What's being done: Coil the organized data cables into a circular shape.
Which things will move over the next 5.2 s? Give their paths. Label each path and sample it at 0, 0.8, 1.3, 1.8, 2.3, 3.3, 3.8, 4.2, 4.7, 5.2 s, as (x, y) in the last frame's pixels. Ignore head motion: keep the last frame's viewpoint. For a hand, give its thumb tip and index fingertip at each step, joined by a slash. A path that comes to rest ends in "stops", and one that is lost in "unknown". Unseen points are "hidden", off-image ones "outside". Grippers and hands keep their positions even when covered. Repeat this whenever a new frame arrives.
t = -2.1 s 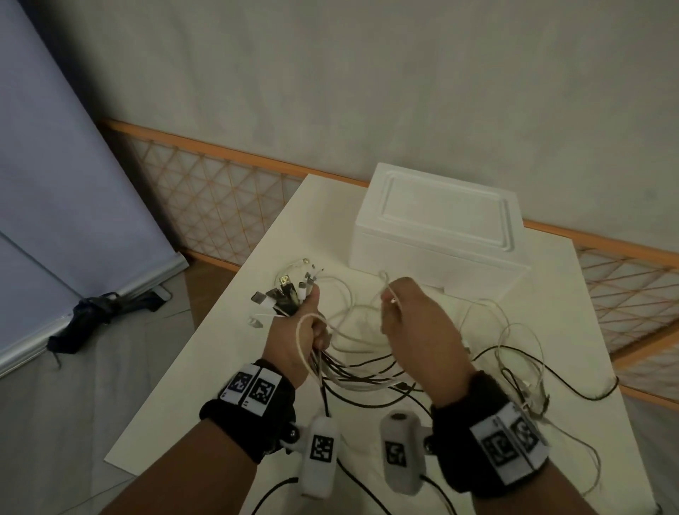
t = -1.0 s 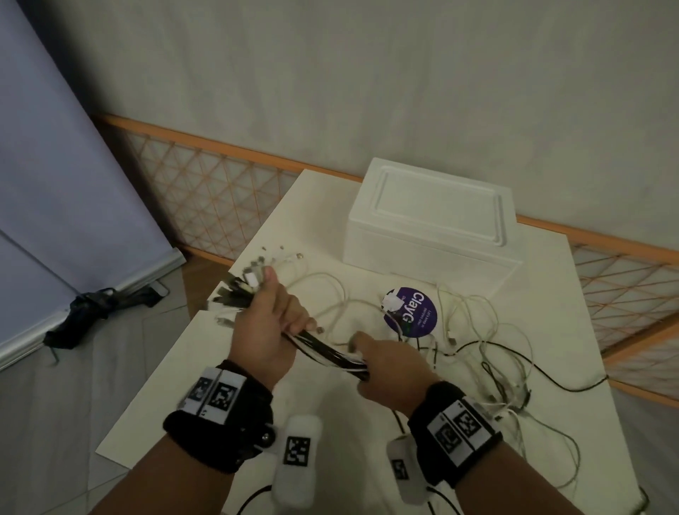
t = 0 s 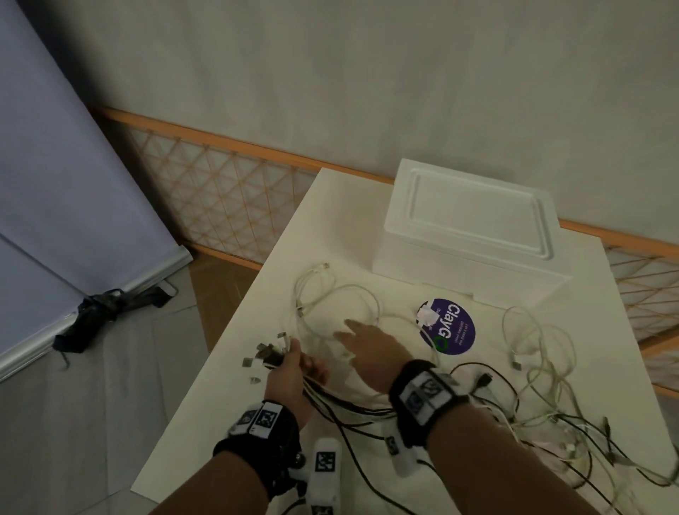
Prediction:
bundle of black and white data cables: (355, 406) (347, 375) (355, 377) (349, 394) (373, 391) (396, 403) (362, 405) (345, 414) (352, 383) (360, 381)
white data cable: (366, 303) (366, 303) (366, 303) (366, 303) (366, 303) (366, 303) (366, 303) (365, 314) (362, 333) (378, 330)
left hand: (297, 338)/(308, 362) (343, 303)/(342, 306) (331, 287)/(319, 323) (295, 290)/(297, 319) (294, 287)/(304, 320) (272, 329)/(279, 357) (279, 333)/(293, 354) (298, 336)/(317, 353) (284, 304)/(295, 313) (257, 303)/(256, 334)
right hand: (354, 358)/(338, 332) (362, 301)/(343, 299) (343, 337)/(327, 306) (399, 286)/(393, 289) (464, 387)/(473, 340) (500, 426)/(505, 427) (411, 397)/(391, 357) (364, 357)/(360, 353) (390, 359)/(367, 350) (464, 309)/(479, 328)

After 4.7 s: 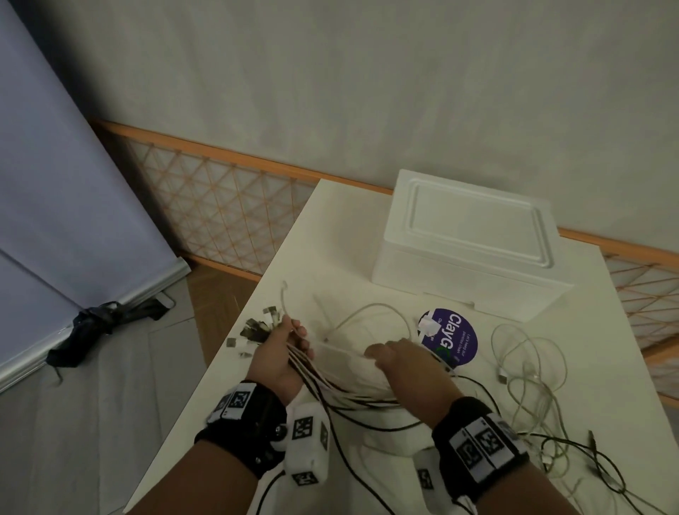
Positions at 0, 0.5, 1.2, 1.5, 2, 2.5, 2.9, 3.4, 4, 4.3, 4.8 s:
bundle of black and white data cables: (355, 397) (364, 395) (391, 429) (401, 414) (404, 393) (376, 412) (350, 386) (395, 347) (375, 357) (387, 386) (405, 406)
white data cable: (366, 345) (383, 343) (397, 341) (404, 328) (438, 345) hidden hidden hidden hidden hidden hidden
left hand: (285, 316)/(297, 325) (258, 315)/(257, 347) (384, 321)/(396, 331) (356, 309)/(361, 319) (307, 299)/(316, 306) (351, 299)/(346, 335) (320, 287)/(316, 329) (276, 216)/(283, 260) (325, 263)/(333, 306) (277, 242)/(286, 294) (275, 256)/(281, 306)
right hand: (394, 372)/(371, 362) (469, 319)/(484, 339) (408, 329)/(403, 328) (438, 347)/(441, 344) (553, 367)/(576, 396) (329, 378)/(346, 314) (333, 423)/(362, 404) (482, 406)/(477, 393) (357, 426)/(381, 328) (437, 425)/(434, 407) (500, 376)/(489, 372)

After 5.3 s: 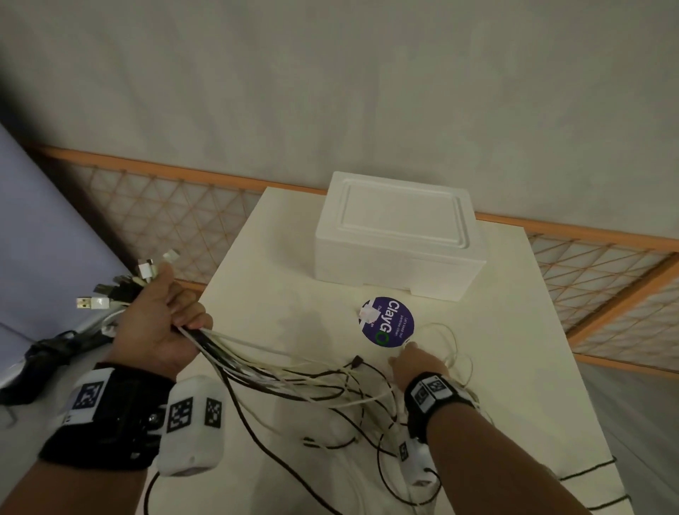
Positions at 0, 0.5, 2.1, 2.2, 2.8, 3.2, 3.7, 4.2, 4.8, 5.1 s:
bundle of black and white data cables: (297, 380) (290, 354) (288, 309) (284, 310) (293, 334) (309, 304) (322, 303) (376, 284) (407, 316) (408, 267)
left hand: (169, 260)/(166, 302) (82, 287)/(97, 299) (98, 167)/(108, 180) (107, 179)/(125, 191) (264, 214)/(273, 265) (269, 197)/(271, 242) (252, 184)/(253, 223) (348, 311)/(323, 299) (402, 321)/(422, 228) (387, 247)/(364, 244)
right hand: (396, 360)/(406, 352) (493, 261)/(491, 270) (437, 303)/(437, 304) (445, 301)/(444, 303) (302, 336)/(334, 241) (293, 344)/(295, 314) (339, 345)/(341, 344) (391, 279)/(389, 276) (397, 284)/(395, 262) (406, 315)/(416, 299)

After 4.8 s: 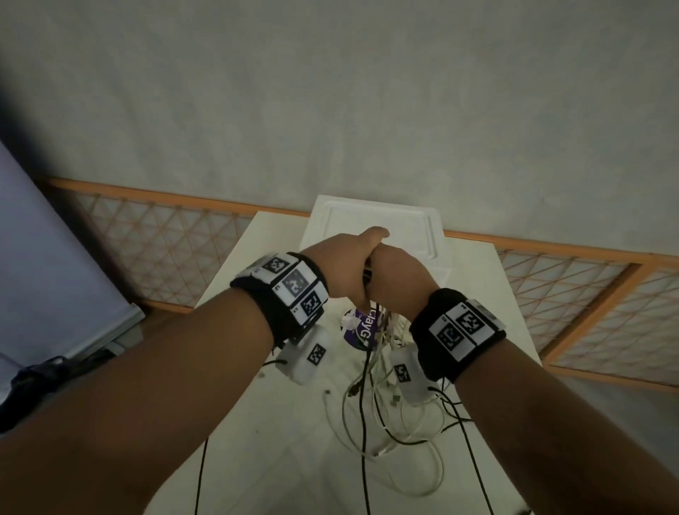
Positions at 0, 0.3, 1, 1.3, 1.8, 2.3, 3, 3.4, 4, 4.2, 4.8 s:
bundle of black and white data cables: (373, 308) (373, 267) (350, 260) (343, 263) (322, 265) (331, 257) (314, 241) (339, 245) (313, 265) (323, 268) (330, 279)
left hand: (367, 311)/(383, 234) (353, 249)/(333, 246) (313, 224)/(303, 229) (331, 230)/(321, 236) (286, 202)/(273, 210) (299, 183)/(270, 196) (257, 173)/(241, 189) (322, 233)/(301, 248) (243, 218)/(245, 230) (237, 210)/(234, 223) (318, 282)/(311, 290)
right hand: (364, 281)/(363, 264) (375, 310)/(383, 296) (388, 293)/(391, 260) (354, 255)/(334, 286) (403, 372)/(411, 371) (368, 287)/(362, 295) (440, 408)/(442, 356) (316, 270)/(354, 222) (429, 395)/(419, 383) (496, 381)/(476, 361) (319, 295)/(332, 231)

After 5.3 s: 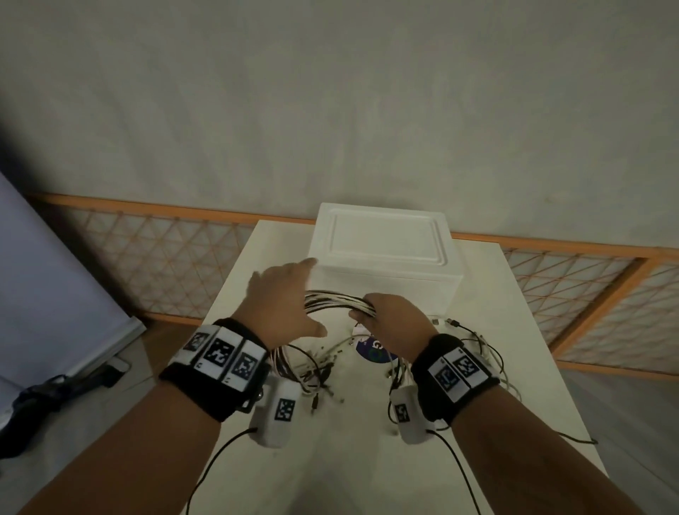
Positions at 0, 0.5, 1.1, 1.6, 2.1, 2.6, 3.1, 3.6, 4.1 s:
bundle of black and white data cables: (339, 302) (346, 300) (345, 279) (343, 257) (367, 280) (350, 276) (349, 325) (351, 316) (315, 327)
left hand: (329, 331)/(317, 260) (334, 290)/(323, 301) (294, 226)/(286, 236) (284, 200)/(273, 213) (360, 298)/(368, 265) (326, 268)/(362, 327) (248, 267)/(247, 281) (284, 255)/(281, 283) (285, 231)/(278, 273)
right hand: (348, 309)/(364, 318) (354, 297)/(349, 292) (383, 343)/(390, 326) (468, 405)/(486, 374) (355, 307)/(351, 256) (354, 279)/(363, 290) (414, 364)/(432, 367) (368, 328)/(359, 301) (328, 337)/(324, 345)

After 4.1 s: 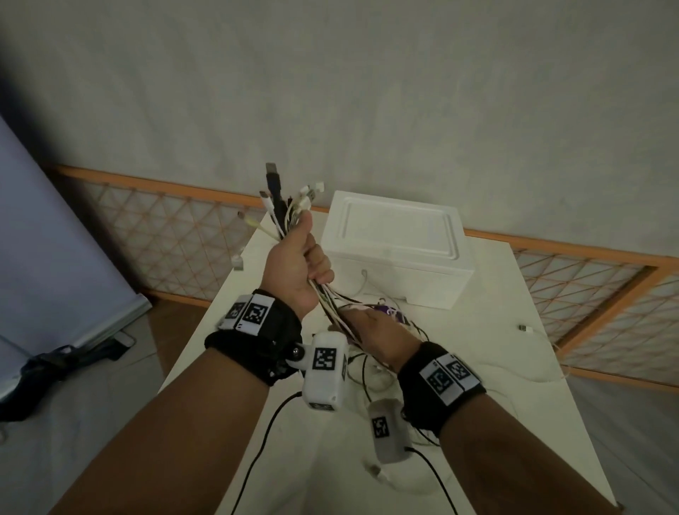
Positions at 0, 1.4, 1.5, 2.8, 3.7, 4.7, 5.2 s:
bundle of black and white data cables: (331, 308) (363, 285) (355, 281) (388, 319) (348, 329) (346, 315) (344, 269)
left hand: (308, 211)/(300, 252) (340, 191)/(340, 231) (333, 181)/(335, 222) (219, 269)/(228, 287) (225, 217)/(223, 249) (198, 215)/(212, 235) (190, 110)/(200, 138)
right hand: (342, 319)/(337, 327) (346, 317)/(356, 251) (353, 330)/(355, 294) (570, 343)/(578, 323) (429, 394)/(427, 380) (476, 364)/(476, 315) (428, 364)/(438, 364)

